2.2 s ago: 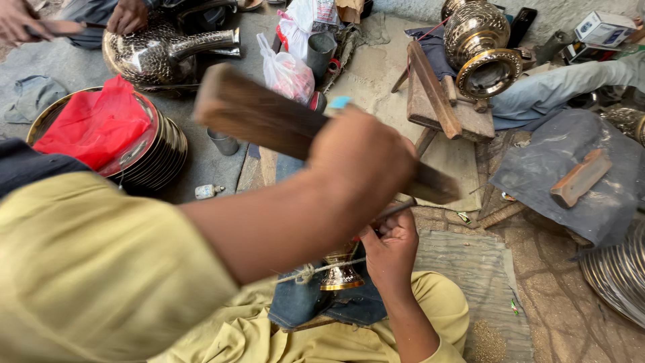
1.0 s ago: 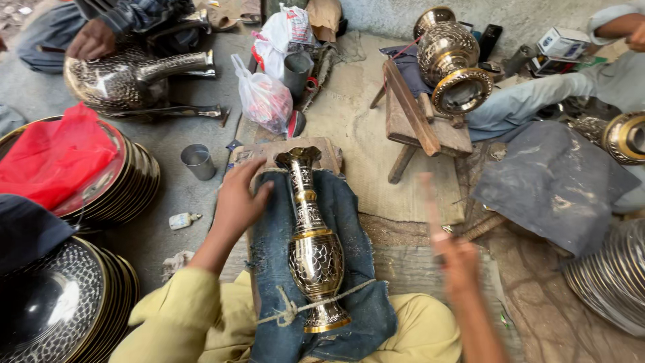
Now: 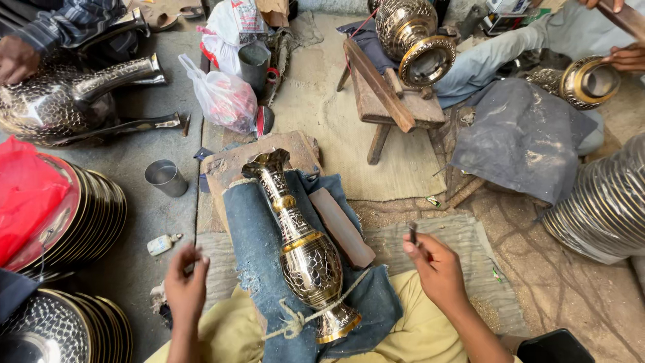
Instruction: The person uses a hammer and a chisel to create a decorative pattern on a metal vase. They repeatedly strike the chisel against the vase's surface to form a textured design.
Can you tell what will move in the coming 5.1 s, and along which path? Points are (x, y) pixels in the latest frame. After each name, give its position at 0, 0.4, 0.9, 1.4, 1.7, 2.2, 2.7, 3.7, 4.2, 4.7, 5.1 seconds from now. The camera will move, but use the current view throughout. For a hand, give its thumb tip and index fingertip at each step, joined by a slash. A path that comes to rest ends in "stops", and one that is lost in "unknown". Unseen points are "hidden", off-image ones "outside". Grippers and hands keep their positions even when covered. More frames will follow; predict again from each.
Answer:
small metal chisel: (413, 237) (391, 253) (371, 241) (366, 235) (362, 233) (353, 229) (345, 218) (337, 210) (341, 220) (351, 235) (349, 237)
left hand: (210, 260)/(195, 242) (225, 264)/(221, 247) (227, 268)/(225, 251) (229, 268)/(228, 253) (231, 268)/(230, 253) (232, 270)/(232, 254) (236, 271)/(237, 256) (240, 273)/(242, 256) stops
right hand: (405, 247)/(403, 237) (382, 254)/(375, 237) (372, 235)/(362, 230) (367, 237)/(356, 227) (362, 239)/(356, 233) (350, 229)/(345, 223) (345, 221)/(342, 215) (339, 214)/(338, 211) (343, 223)/(340, 219) (347, 228)/(343, 222) (347, 231)/(343, 225)

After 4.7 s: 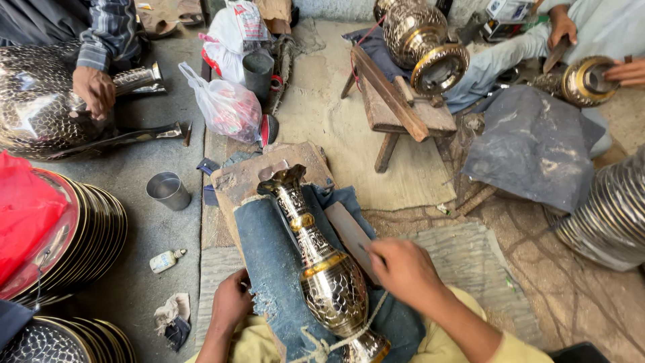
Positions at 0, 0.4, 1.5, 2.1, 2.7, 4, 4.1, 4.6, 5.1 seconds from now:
small metal chisel: (373, 254) (370, 255) (354, 226) (372, 257) (364, 243) (346, 230) (357, 242) (356, 245) (354, 239)

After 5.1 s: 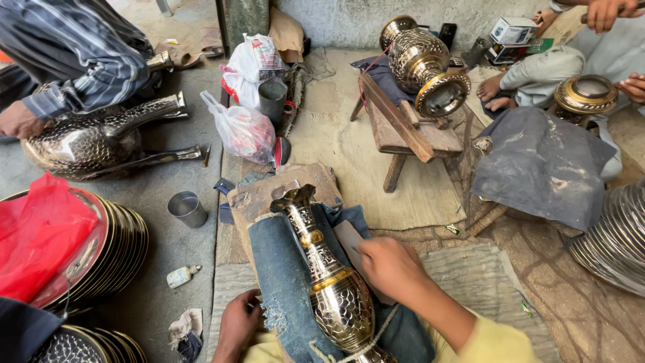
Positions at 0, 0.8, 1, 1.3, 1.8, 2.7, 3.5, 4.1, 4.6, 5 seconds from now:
small metal chisel: (361, 255) (339, 240) (356, 241) (384, 254) (387, 256) (382, 253) (380, 261) (375, 260) (378, 261) (360, 248)
right hand: (366, 255)/(363, 254) (341, 241)/(339, 238) (356, 245)/(351, 239) (383, 256)/(375, 249) (385, 255)/(375, 251) (388, 257)/(373, 249) (373, 259)/(372, 255) (367, 258)/(364, 253) (376, 257)/(374, 255) (366, 257)/(367, 254)

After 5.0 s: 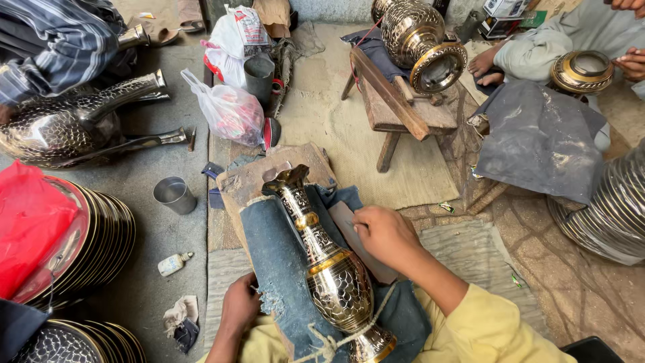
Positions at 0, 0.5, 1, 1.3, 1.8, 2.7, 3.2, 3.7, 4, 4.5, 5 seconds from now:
small metal chisel: (359, 226) (384, 254) (362, 232) (373, 245) (390, 264) (376, 255) (396, 282) (385, 269) (390, 265) (404, 288) (389, 270)
right hand: (365, 234)/(366, 232) (376, 248)/(374, 243) (369, 240)/(368, 237) (374, 247)/(373, 242) (385, 259)/(382, 254) (385, 262)/(381, 255) (392, 271)/(390, 266) (394, 275)/(390, 268) (396, 278)/(394, 275) (401, 280)/(396, 274) (395, 279)/(393, 274)

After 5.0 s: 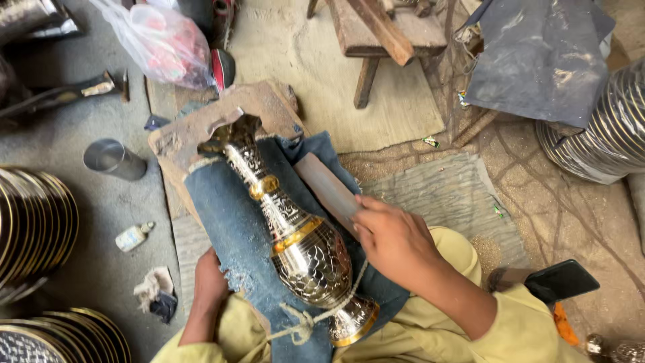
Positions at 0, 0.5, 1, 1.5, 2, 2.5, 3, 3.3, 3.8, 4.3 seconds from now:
small metal chisel: (359, 225) (367, 239) (305, 179) (366, 205) (364, 210) (362, 211) (356, 208) (346, 196) (367, 220) (342, 203)
right hand: (366, 234)/(364, 228) (365, 232)/(361, 227) (309, 185)/(305, 180) (367, 207)/(353, 201) (366, 214)/(351, 207) (362, 218)/(349, 209) (359, 215)/(354, 208) (352, 206)/(348, 198) (358, 213)/(351, 205) (354, 217)/(349, 209)

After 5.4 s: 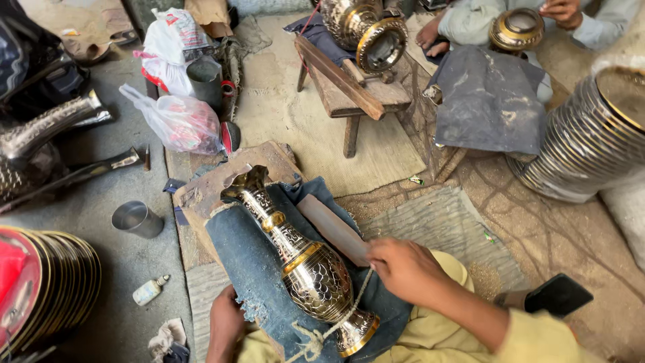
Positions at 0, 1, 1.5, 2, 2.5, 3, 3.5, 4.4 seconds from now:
rectangular sharpening stone: (335, 230) (335, 230) (335, 230) (335, 230) (335, 230) (335, 230) (349, 198) (379, 219)
small metal chisel: (373, 262) (377, 267) (352, 247) (371, 265) (308, 202) (318, 194) (363, 190) (380, 229)
left hand: (238, 302)/(243, 286) (238, 303)/(241, 288) (238, 301)/(243, 288) (237, 303)/(239, 285) (220, 295)/(215, 279) outside/(209, 354) outside/(257, 359) (327, 348)/(312, 321)
right hand: (368, 258)/(362, 251) (365, 259)/(360, 252) (366, 257)/(360, 250) (363, 258)/(358, 251) (309, 209)/(304, 204) (310, 216)/(306, 182) (347, 201)/(354, 176) (379, 223)/(365, 218)

